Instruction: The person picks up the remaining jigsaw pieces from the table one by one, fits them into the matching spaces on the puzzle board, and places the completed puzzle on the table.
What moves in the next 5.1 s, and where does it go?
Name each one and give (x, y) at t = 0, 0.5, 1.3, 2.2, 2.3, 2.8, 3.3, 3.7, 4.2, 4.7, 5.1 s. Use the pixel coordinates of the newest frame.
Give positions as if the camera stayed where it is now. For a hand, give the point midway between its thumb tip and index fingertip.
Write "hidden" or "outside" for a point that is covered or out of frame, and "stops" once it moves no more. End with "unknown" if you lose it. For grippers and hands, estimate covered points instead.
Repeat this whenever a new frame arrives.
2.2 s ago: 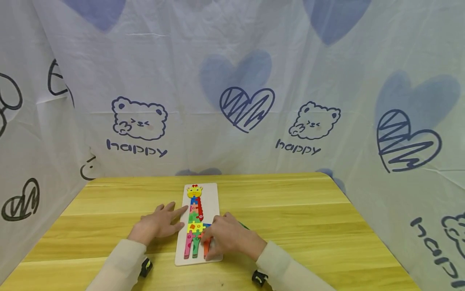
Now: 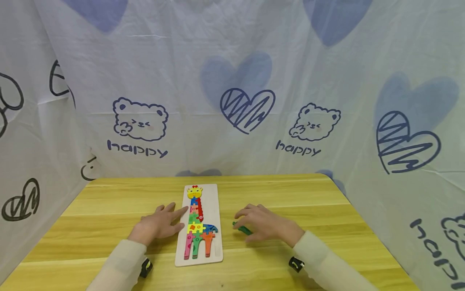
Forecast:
dark green giraffe leg puzzle piece: (243, 230) (244, 230) (243, 230) (238, 231) (237, 230) (232, 229) (227, 231) (222, 236) (219, 242) stops
right hand: (236, 231) (242, 229) (240, 230) (234, 230) (234, 230) (229, 227) (224, 229) (220, 234) (216, 238) stops

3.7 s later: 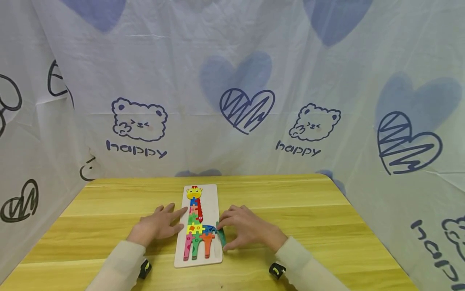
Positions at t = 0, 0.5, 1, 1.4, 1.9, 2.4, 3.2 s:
right hand: (219, 235) (215, 240) stops

